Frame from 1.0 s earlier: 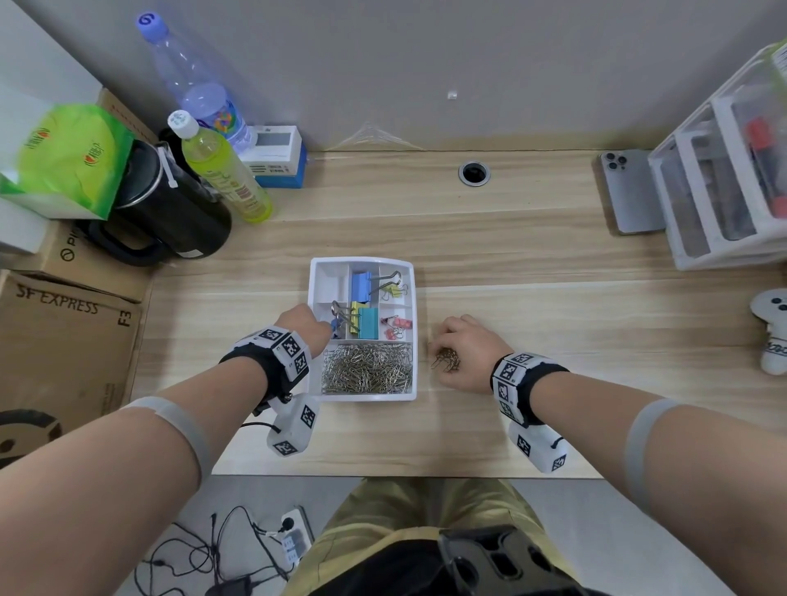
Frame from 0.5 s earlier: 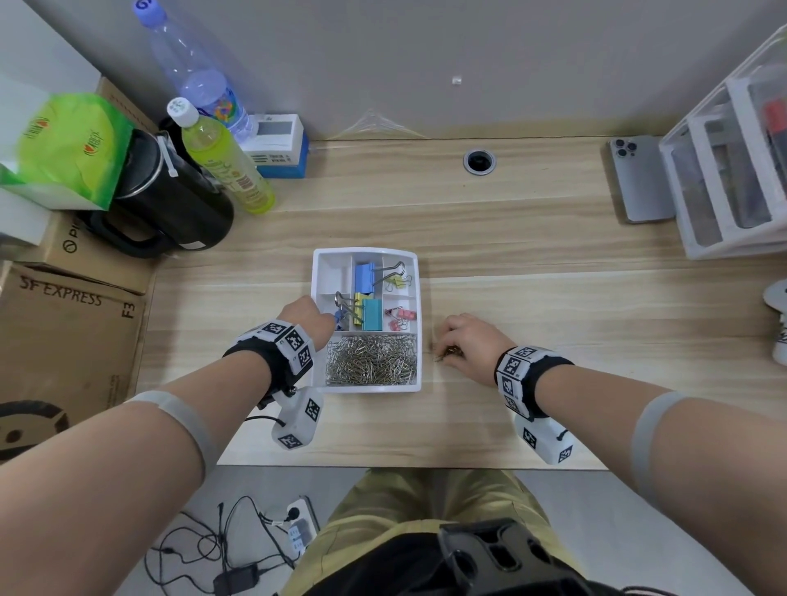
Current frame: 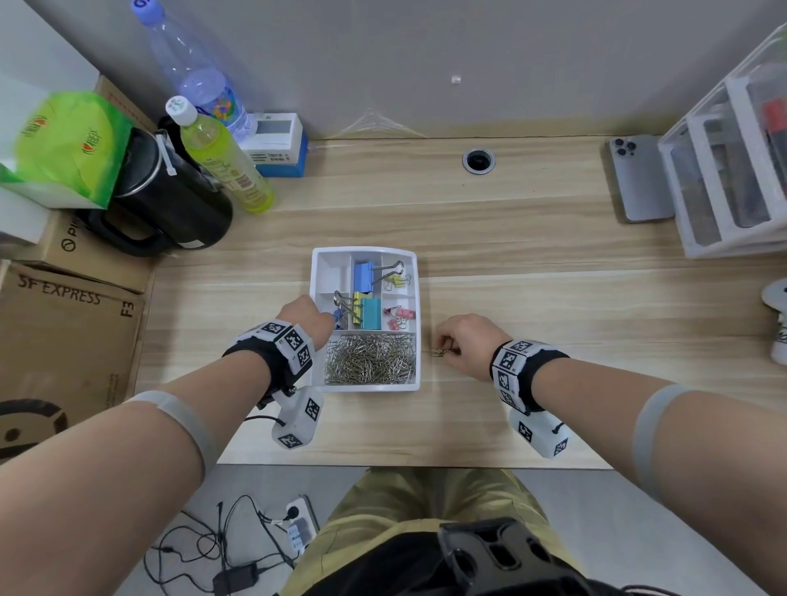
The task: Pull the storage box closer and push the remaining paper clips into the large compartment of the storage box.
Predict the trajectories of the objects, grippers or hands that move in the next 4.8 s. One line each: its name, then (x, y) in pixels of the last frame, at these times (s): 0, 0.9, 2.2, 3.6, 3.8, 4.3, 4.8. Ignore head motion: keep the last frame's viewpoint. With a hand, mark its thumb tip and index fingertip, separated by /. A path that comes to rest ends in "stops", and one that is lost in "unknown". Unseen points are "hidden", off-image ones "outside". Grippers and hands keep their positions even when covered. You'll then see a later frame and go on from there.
right hand: (451, 353)/(440, 353) (415, 355)/(409, 346) (468, 329)/(451, 325) (458, 351)/(448, 351) (459, 349)/(443, 347) (446, 349)/(430, 349) (396, 339)/(393, 334)

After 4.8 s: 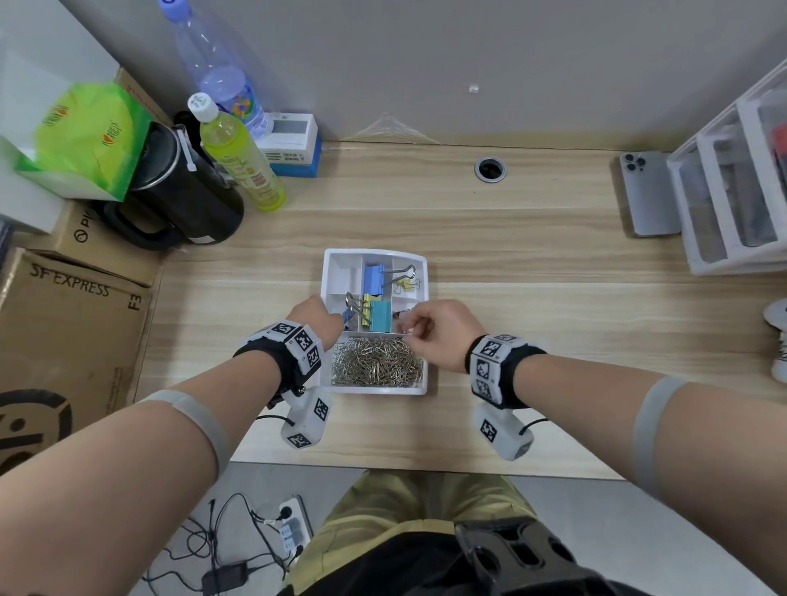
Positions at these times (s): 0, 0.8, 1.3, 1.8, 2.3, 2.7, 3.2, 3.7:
white compartment storage box: (375, 321) (374, 321) (375, 321) (393, 318) (414, 319) (411, 253) (416, 189) (421, 166)
left hand: (331, 316)/(322, 314) (332, 316)/(325, 318) (332, 314)/(326, 317) (349, 309)/(353, 304) (381, 287)/(361, 276) (365, 260)/(329, 249) (358, 211)/(349, 227) (362, 183)/(352, 198)
right hand: (406, 343)/(402, 337) (447, 349)/(439, 353) (439, 339)/(422, 326) (453, 290)/(448, 276) (476, 277)/(487, 291) (487, 252)/(494, 262) (479, 215)/(490, 227) (477, 196)/(487, 208)

